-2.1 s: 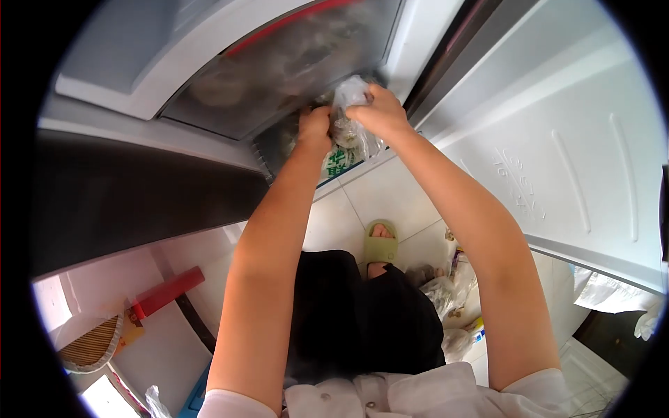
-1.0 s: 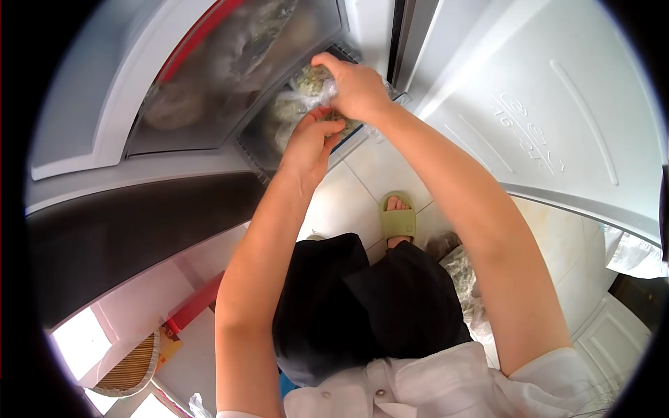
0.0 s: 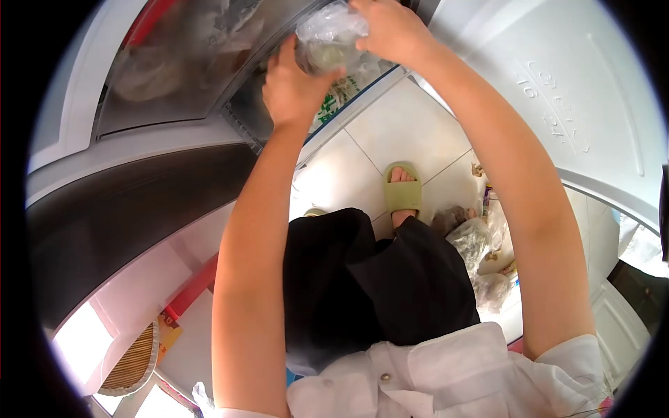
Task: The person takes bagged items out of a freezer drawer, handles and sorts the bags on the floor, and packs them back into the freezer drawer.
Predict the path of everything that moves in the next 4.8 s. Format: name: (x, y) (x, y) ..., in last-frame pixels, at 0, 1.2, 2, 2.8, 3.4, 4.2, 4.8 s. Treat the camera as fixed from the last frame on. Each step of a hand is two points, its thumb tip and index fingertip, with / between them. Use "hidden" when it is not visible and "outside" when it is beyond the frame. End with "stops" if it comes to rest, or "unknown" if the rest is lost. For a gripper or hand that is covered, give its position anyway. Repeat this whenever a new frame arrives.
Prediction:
small clear bag of chopped greens: (331, 44) (307, 54) (314, 45) (335, 44) stops
left hand: (333, 74)/(289, 35) (309, 127)/(283, 88) (361, 256)/(320, 209) (296, 282)/(217, 221) (212, 278)/(154, 226) (220, 281)/(160, 244) (249, 298)/(180, 267)
right hand: (364, 24)/(360, 14) (326, 39)/(329, 9) (293, 71)/(332, 37) (272, 143)/(265, 140) (298, 147)/(301, 143) (305, 143)/(305, 137) (299, 144)/(294, 139)

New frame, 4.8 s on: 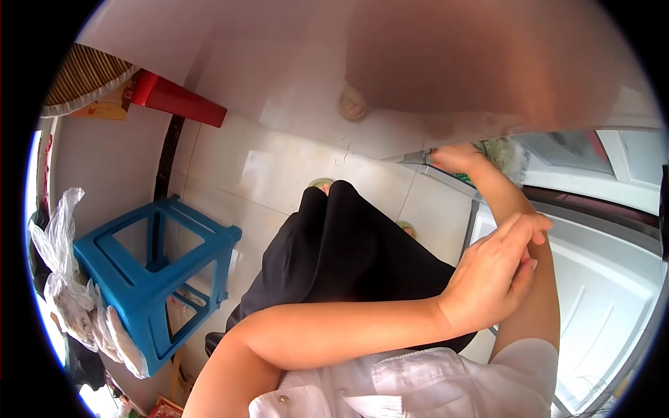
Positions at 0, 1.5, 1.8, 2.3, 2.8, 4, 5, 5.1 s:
translucent bag of pinkish food: hidden (372, 364) (372, 366) (364, 360) (358, 356) (434, 351) (628, 90) (621, 70)
left hand: (523, 262)/(545, 223) (538, 210)/(534, 203) (542, 216)/(539, 209) (540, 231)/(537, 226) (561, 248)/(564, 214) (549, 284)/(555, 262) (547, 238)/(544, 228) (546, 237)/(542, 227)
right hand: (439, 166)/(440, 161) (371, 375)/(380, 374) (361, 368)/(377, 381) (356, 365)/(364, 379) (350, 363)/(351, 370) (432, 377)/(432, 383) unknown

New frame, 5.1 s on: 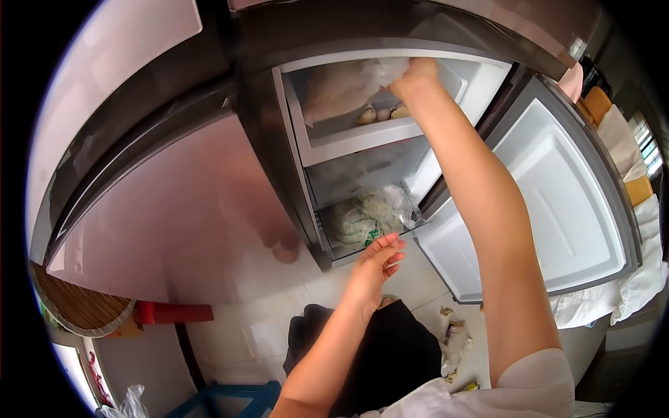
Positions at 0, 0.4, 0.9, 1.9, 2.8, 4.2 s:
translucent bag of pinkish food: (345, 89) (332, 79) (320, 70) hidden hidden hidden
right hand: (410, 35)/(389, 29) (360, 22)/(349, 15) (328, 44)/(328, 33) unknown

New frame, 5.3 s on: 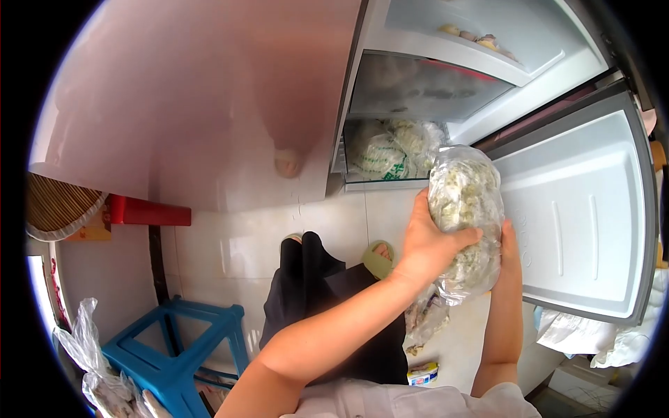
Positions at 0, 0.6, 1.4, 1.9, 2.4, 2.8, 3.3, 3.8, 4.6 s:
large oblong bag of frozen green vegetables: (465, 222) (469, 232) (469, 240) (461, 235) (448, 214) (470, 220) (441, 256) outside (212, 410)
left hand: (478, 230)/(438, 189) (484, 232)/(446, 205) (482, 245)/(449, 210) (473, 242)/(437, 208) (459, 216)/(422, 190) (476, 229)/(446, 197) (442, 289)/(412, 226) outside unknown
right hand: (505, 218)/(482, 210) (505, 262)/(482, 239) (496, 271)/(473, 249) (493, 260)/(471, 239) (489, 243)/(468, 227) (495, 261)/(493, 224) (494, 287)/(490, 258) outside (245, 414)/(224, 385)

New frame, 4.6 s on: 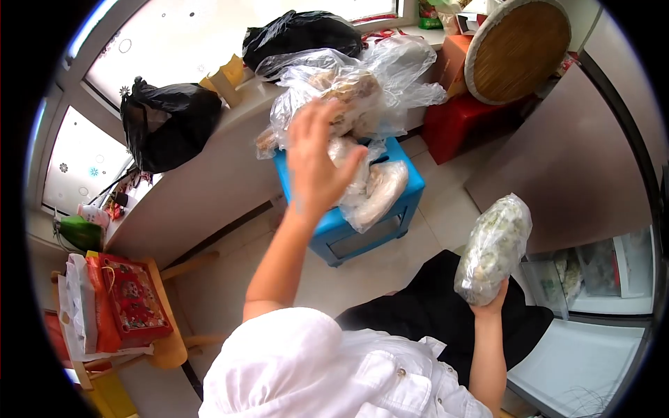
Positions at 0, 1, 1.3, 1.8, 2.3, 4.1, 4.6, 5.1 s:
large oblong bag of frozen green vegetables: (493, 249) (490, 229) (488, 229) (485, 230) (483, 230) hidden hidden (558, 339)
clear bag of brownish meat: (334, 99) (338, 94) (327, 88) (302, 76) (336, 103) stops
clear bag of greens with long loose top: (389, 99) (389, 99) (389, 99) (389, 99) (389, 99) hidden hidden (497, 179)
left hand: (367, 152)/(339, 105) (327, 111)/(311, 100) (304, 98)/(302, 91) (283, 86)/(281, 81) (344, 122)/(316, 54) unknown
right hand: (507, 274)/(487, 251) (505, 246)/(489, 230) (504, 246)/(489, 230) (501, 247)/(487, 230) (497, 247)/(487, 232) unknown

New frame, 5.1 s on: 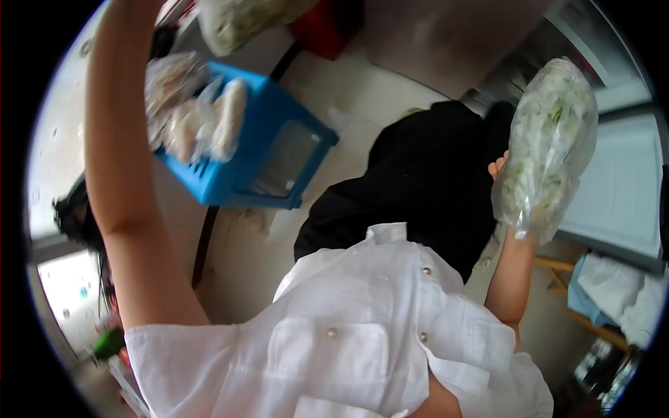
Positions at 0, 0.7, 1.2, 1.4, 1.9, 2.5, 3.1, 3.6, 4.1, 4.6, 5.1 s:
large oblong bag of frozen green vegetables: (547, 148) (469, 323) (443, 323) (442, 318) (438, 317) (448, 313) (447, 298) stops
clear bag of greens with long loose top: (246, 21) (470, 19) (468, 9) (472, 14) (470, 13) (464, 14) (468, 11) (556, 76) (586, 194) (569, 251) (558, 237)
right hand: (557, 181)/(529, 145) (475, 328)/(467, 324) (446, 329)/(439, 323) (443, 320)/(437, 313) (439, 315)/(420, 331) (445, 310)/(459, 308) (439, 299)/(458, 297) (488, 257)/(506, 252) (580, 213)/(615, 192) (587, 249)/(587, 239) (596, 235)/(592, 224)

